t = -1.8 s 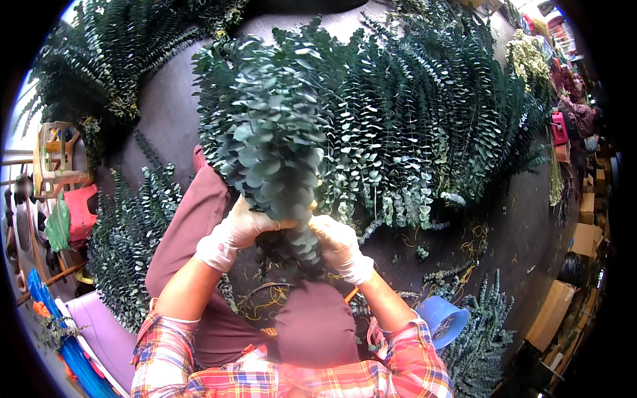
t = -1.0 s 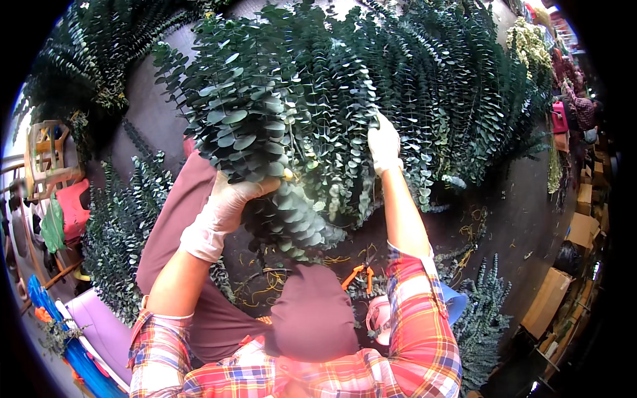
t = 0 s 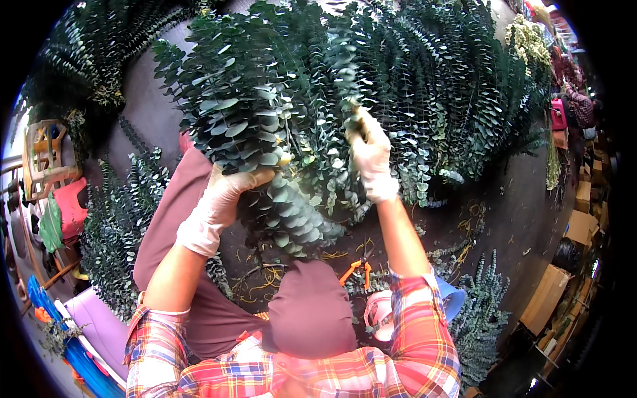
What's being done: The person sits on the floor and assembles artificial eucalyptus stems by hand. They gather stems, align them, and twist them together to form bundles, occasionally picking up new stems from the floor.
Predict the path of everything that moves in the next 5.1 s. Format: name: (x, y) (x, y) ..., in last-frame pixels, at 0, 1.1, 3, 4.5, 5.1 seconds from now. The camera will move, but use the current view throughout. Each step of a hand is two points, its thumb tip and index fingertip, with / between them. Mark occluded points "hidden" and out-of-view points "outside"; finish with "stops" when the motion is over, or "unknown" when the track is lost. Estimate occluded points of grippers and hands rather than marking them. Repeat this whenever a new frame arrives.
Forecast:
bundle of eucalyptus stems: (244, 134) (244, 131) (452, 194) (471, 300) (477, 393)
left hand: (266, 176)/(272, 144) (265, 175)/(268, 140) (402, 287)/(426, 225) (502, 313)/(514, 269) (361, 263)/(360, 231)
right hand: (350, 126)/(354, 103) (373, 108)/(388, 98) (418, 252)/(433, 247) (435, 294)/(458, 282) (475, 395)/(498, 375)

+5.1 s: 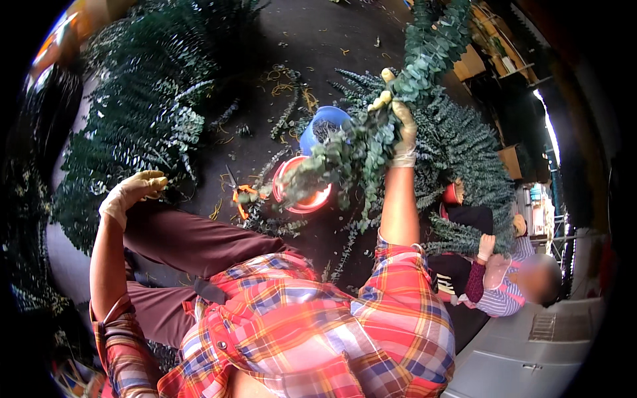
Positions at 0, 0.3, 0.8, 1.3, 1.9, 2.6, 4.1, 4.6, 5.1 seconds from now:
bundle of eucalyptus stems: (398, 104) (398, 111) (326, 106) (321, 85) (302, 70) (341, 87) (299, 102) (265, 86) (249, 95)
single eucalyptus stem: hidden hidden hidden hidden hidden hidden (200, 80) (124, 166) (211, 204)
left hand: (167, 184)/(165, 177) (186, 164)/(192, 151) (305, 141)/(310, 127) (296, 131)/(286, 101) (294, 163)/(282, 141) (298, 180)/(273, 114) (190, 78)/(197, 69) (98, 166)/(106, 145) (215, 214)/(206, 204)
right hand: (393, 105)/(387, 73) (403, 123)/(385, 79) (337, 108)/(305, 68) (326, 89)/(307, 56) (293, 86)/(277, 60) (326, 114)/(308, 74) (292, 101)/(285, 87) (264, 83)/(255, 67) (242, 94)/(234, 90)

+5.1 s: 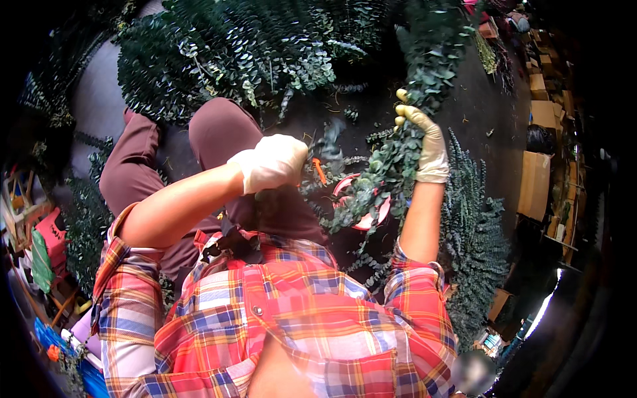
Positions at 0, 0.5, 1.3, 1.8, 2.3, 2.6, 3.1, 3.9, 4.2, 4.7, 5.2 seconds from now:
bundle of eucalyptus stems: (413, 114) (432, 112) (472, 108) (460, 106) (395, 86) (386, 97) (379, 98) (452, 145) (448, 144) (468, 197) (450, 284)
single eucalyptus stem: (299, 164) (345, 50) (416, 106) (194, 14) (209, 49) hidden hidden hidden hidden hidden hidden
single eucalyptus stem: hidden hidden hidden hidden hidden (224, 42) (251, 20) (445, 88) (442, 99) (324, 59) (284, 89)
left hand: (297, 176)/(293, 159) (334, 105)/(329, 87) (395, 148)/(399, 133) (207, 17)/(224, 12) (211, 50)/(213, 48) (235, 39)/(228, 41) (263, 23)/(264, 23) (418, 155)/(420, 140) (415, 159)/(417, 143) (330, 82)/(331, 86) (304, 80)/(300, 92)
right hand: (412, 110)/(402, 95) (410, 129)/(410, 103) (436, 146)/(430, 113) (434, 121)/(442, 101) (370, 113)/(377, 96) (358, 132)/(365, 113) (364, 118)/(357, 108) (373, 163)/(384, 147) (363, 168)/(379, 154) (449, 194)/(457, 192) (440, 272)/(441, 275)

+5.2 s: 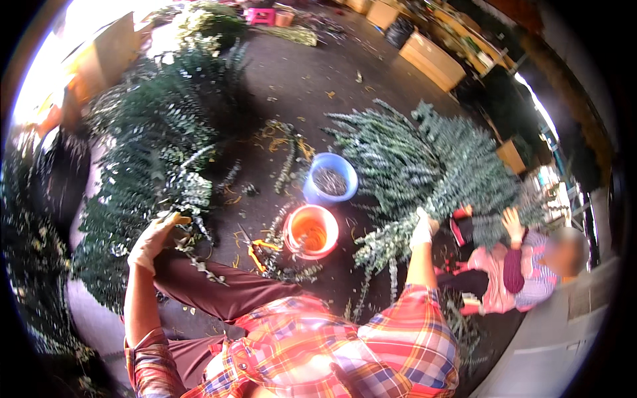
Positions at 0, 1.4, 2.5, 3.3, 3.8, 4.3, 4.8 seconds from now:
bundle of eucalyptus stems: (438, 204) hidden hidden (409, 181) (409, 197) (415, 229) (404, 241)
single eucalyptus stem: (177, 229) (140, 397) hidden hidden hidden hidden hidden
left hand: (179, 214)/(188, 221) (118, 388)/(120, 380) outside (156, 375)/(156, 372) (147, 313)/(146, 312) (143, 329)/(143, 323) (138, 329)/(136, 326)
right hand: (419, 207)/(425, 207) (389, 212)/(396, 215) (394, 202)/(400, 205) (395, 212)/(405, 216) (399, 218)/(404, 220) (397, 247)/(406, 247) (382, 257)/(387, 259)

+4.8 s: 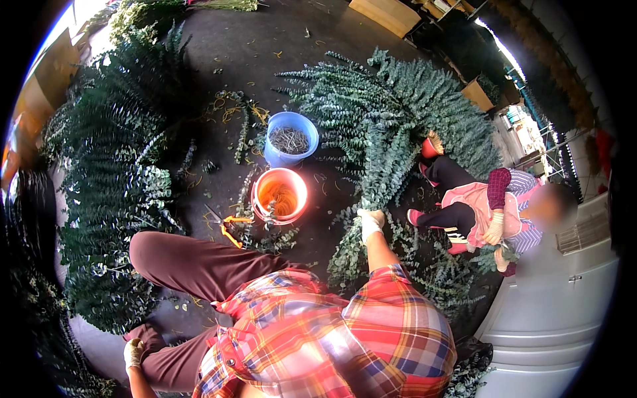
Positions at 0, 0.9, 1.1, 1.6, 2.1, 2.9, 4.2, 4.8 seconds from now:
bundle of eucalyptus stems: (378, 189) (366, 187) stops
right hand: (358, 210)/(364, 211) (348, 207)/(351, 211) (343, 205)/(346, 208) stops

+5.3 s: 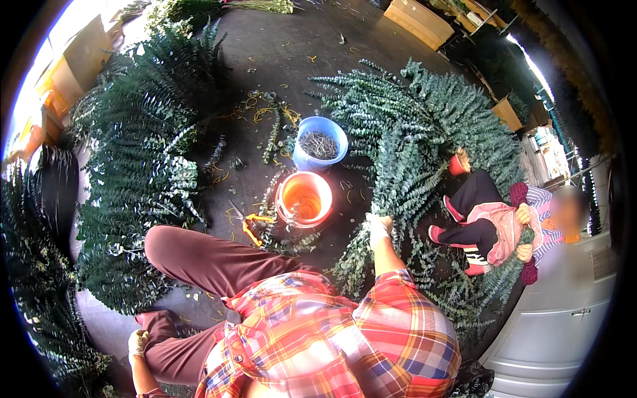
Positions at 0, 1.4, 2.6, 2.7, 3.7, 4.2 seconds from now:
bundle of eucalyptus stems: (388, 195) (426, 190) (424, 191) (424, 191) (408, 204) (440, 219)
left hand: (147, 333)/(145, 333) (151, 330)/(151, 331) (152, 331)/(151, 330) (152, 330)/(150, 330) (137, 338)/(137, 338) (132, 337)/(131, 336)
right hand: (365, 214)/(370, 217) (407, 207)/(414, 204) (405, 207)/(410, 207) (404, 207)/(410, 206) (391, 218)/(394, 217) (422, 231)/(430, 233)

